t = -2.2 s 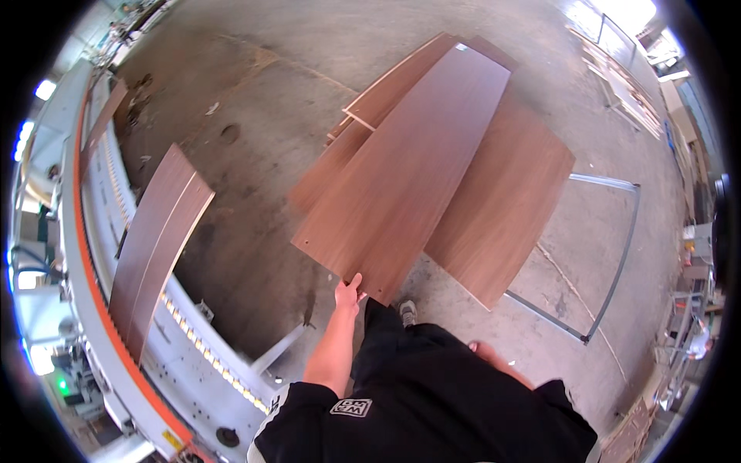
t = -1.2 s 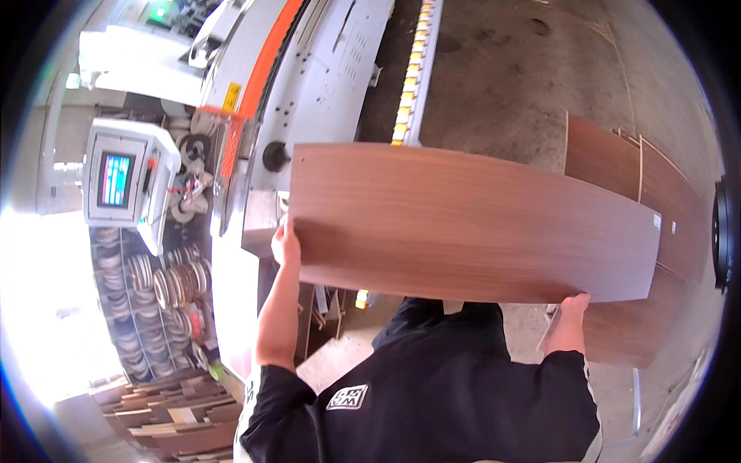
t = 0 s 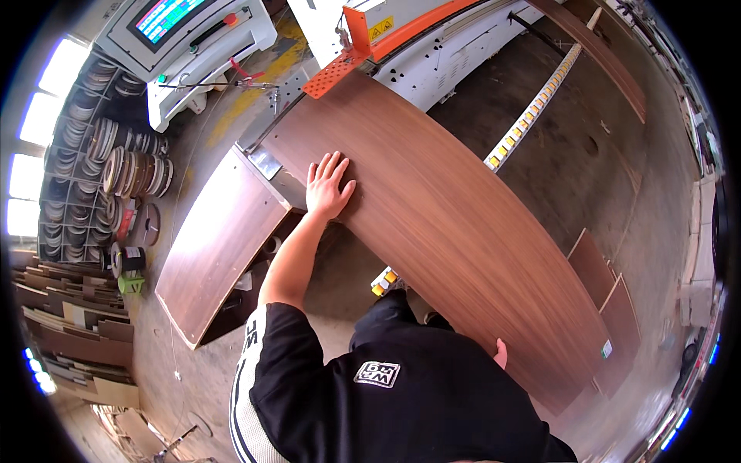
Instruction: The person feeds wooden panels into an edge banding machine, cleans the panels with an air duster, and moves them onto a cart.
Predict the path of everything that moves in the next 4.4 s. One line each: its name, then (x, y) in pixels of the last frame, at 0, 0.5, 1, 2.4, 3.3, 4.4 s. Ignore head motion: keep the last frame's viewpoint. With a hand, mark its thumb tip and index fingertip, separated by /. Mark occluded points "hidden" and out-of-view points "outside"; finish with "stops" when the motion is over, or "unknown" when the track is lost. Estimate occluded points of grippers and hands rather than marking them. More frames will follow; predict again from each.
long brown wooden panel with corner label: (452, 226) (445, 179) (490, 171) (621, 89) stops
left hand: (353, 181)/(345, 158) (358, 167)/(352, 145) (396, 129)/(387, 109) (528, 318)/(523, 318) (575, 331)/(572, 330) (560, 290)/(551, 287)
right hand: (507, 335)/(485, 337) (506, 326)/(488, 328) (535, 288)/(524, 288) (472, 393)/(466, 389) (424, 378)/(416, 376) (493, 387)/(486, 385)

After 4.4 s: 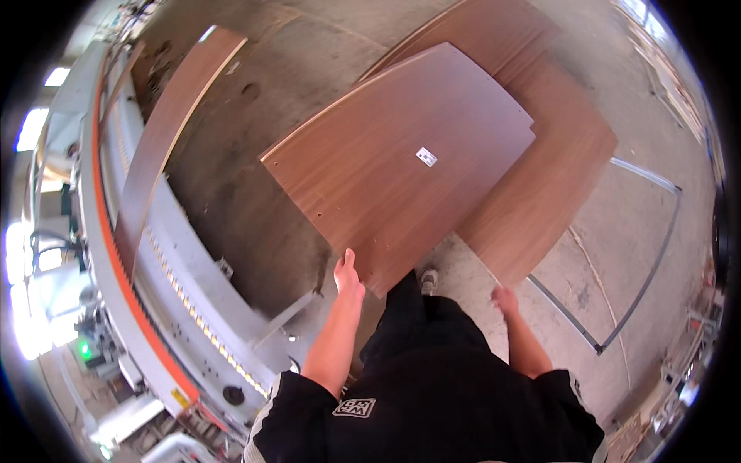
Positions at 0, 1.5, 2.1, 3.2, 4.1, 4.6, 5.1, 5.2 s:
wide notched wooden panel with white label: (399, 162) (285, 443) (283, 436) (304, 388) (298, 425) stops
air duster gun with long nozzle: (227, 457) (227, 457) (227, 457) outside (340, 441) outside outside outside
left hand: (349, 248)/(351, 250) (290, 452)/(285, 451) (285, 451)/(282, 450) outside (350, 442)/(344, 436) outside outside outside
right hand: (495, 288)/(491, 295) (386, 411)/(387, 405) (427, 381)/(432, 368) (430, 384)/(436, 371) (415, 382)/(414, 373) (412, 380)/(414, 371) (396, 377)/(401, 363) (396, 377)/(402, 362)

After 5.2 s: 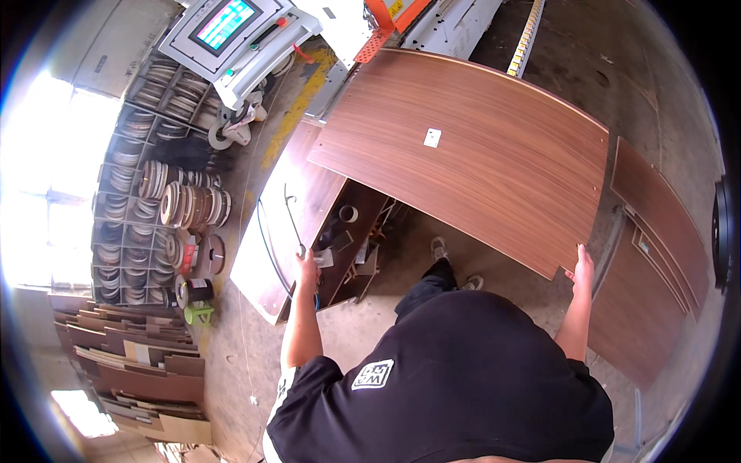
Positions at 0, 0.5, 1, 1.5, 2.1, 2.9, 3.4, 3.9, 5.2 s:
wide notched wooden panel with white label: (463, 148) (473, 148) (470, 149) (474, 152) (473, 151) (466, 136) (499, 106) (534, 0) (534, 0)
air duster gun with long nozzle: (299, 243) (345, 188) (520, 199) (344, 224) (416, 275) (387, 169) (429, 159) (504, 223) (483, 197)
left hand: (311, 249)/(306, 252) (357, 196)/(354, 201) (515, 206)/(509, 200) (350, 238)/(347, 239) (407, 288)/(403, 285) (405, 184)/(402, 175) (436, 172)/(437, 169) (497, 232)/(481, 224) (479, 211)/(464, 202)
right hand: (583, 243)/(577, 246) (582, 245)/(576, 251) (581, 243)/(573, 249) (589, 245)/(585, 252) (593, 242)/(589, 256) (572, 220)/(573, 237) (586, 211)/(587, 216) (483, 357)/(481, 357) (557, 264)/(549, 266)

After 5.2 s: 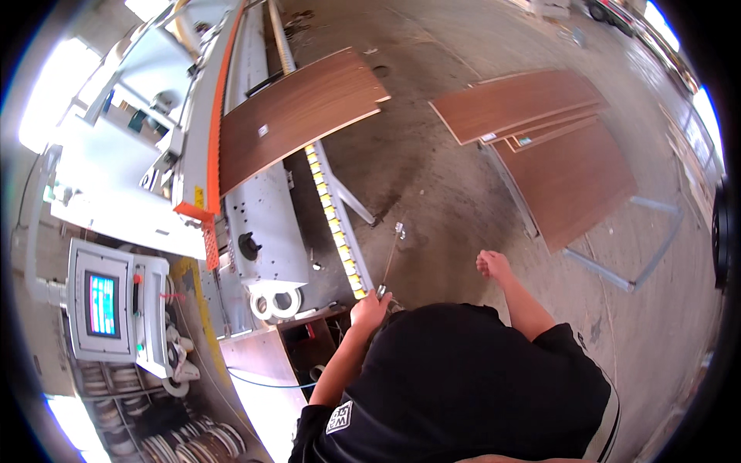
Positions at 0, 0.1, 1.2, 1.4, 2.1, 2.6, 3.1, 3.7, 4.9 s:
air duster gun with long nozzle: (383, 284) (371, 291) (170, 287) hidden hidden hidden hidden hidden (167, 291)
long plain brown wooden panel: (519, 102) (519, 102) (519, 102) (519, 102) (519, 102) (505, 103) (503, 104) (469, 96) (385, 219)
left hand: (391, 295)/(376, 298) (382, 304)/(368, 303) (178, 293)/(179, 298) (233, 252)/(231, 255) (433, 175)/(434, 178) (448, 135)/(446, 139) (464, 146)/(461, 148) (333, 206)/(334, 213) (282, 279)/(265, 276)
right hand: (482, 250)/(479, 258) (471, 236)/(467, 244) (476, 264)/(478, 267) (493, 282)/(496, 281) (506, 251)/(507, 261) (499, 292)/(496, 303) (510, 274)/(509, 284) (530, 183)/(527, 192) (521, 192)/(513, 200)

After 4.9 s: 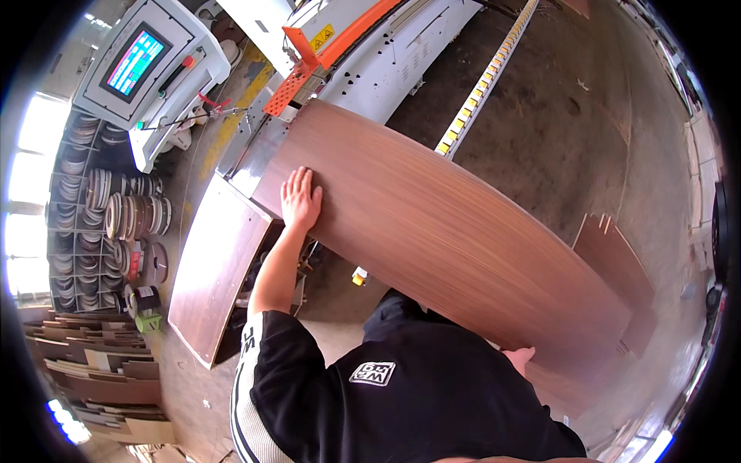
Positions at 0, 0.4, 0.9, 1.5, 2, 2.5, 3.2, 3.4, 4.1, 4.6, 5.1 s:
long plain brown wooden panel: (446, 237) (425, 215) (422, 187) (502, 150) (597, 25) stops
long brown wooden panel with green label: (611, 260) (611, 260) (611, 260) (611, 260) (611, 260) (611, 260) (587, 274) (588, 274) (577, 278) (505, 266) (456, 256)
left hand: (318, 188)/(308, 170) (322, 185)/(314, 167) (328, 164)/(320, 149) (368, 127)/(361, 113) (494, 278)/(502, 265) (505, 275)/(508, 273) (562, 249)/(557, 249) (563, 257)/(557, 256) (521, 240)/(516, 238) (329, 194)/(330, 197) (281, 184)/(273, 189)
right hand: (533, 346)/(523, 338) (512, 320)/(498, 318) (519, 296)/(505, 300) (525, 259)/(516, 258) (642, 404)/(673, 393) (588, 329)/(602, 322) (429, 397)/(415, 395) (437, 397)/(423, 395) (508, 355)/(501, 354) (546, 327)/(536, 323) (543, 334)/(536, 327)

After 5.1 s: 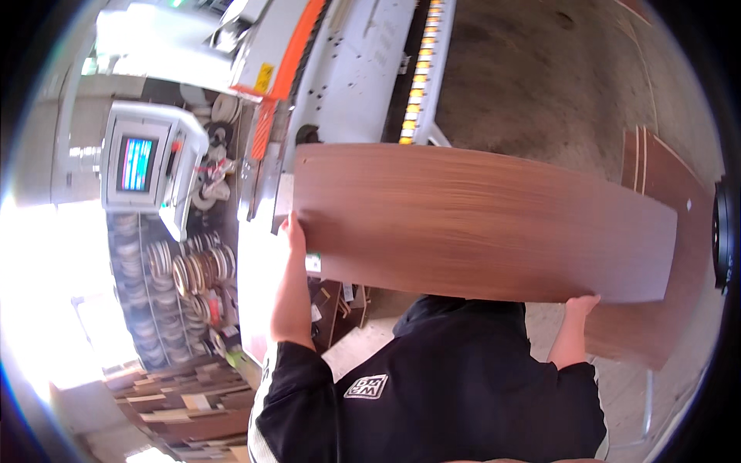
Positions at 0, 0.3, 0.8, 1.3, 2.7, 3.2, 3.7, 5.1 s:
long brown wooden panel with green label: (486, 226) (460, 214) (444, 193) (448, 172) (554, 66) stops
wide wooden panel with white and green labels: (677, 191) (677, 191) (677, 191) (677, 191) (677, 191) (677, 191) (677, 191) (665, 229)
left hand: (293, 210)/(292, 215) (299, 201)/(287, 192) (309, 201)/(300, 189) (310, 187)/(303, 175) (529, 262)/(529, 255) (580, 226)/(576, 222) (631, 160)/(631, 152) (598, 226)/(595, 230)
right hand: (600, 292)/(593, 284) (584, 309)/(575, 300) (545, 286)/(532, 283) (547, 267)/(534, 268) (546, 336)/(542, 338) (567, 325)/(559, 326) (599, 282)/(593, 285) (600, 278)/(588, 271)

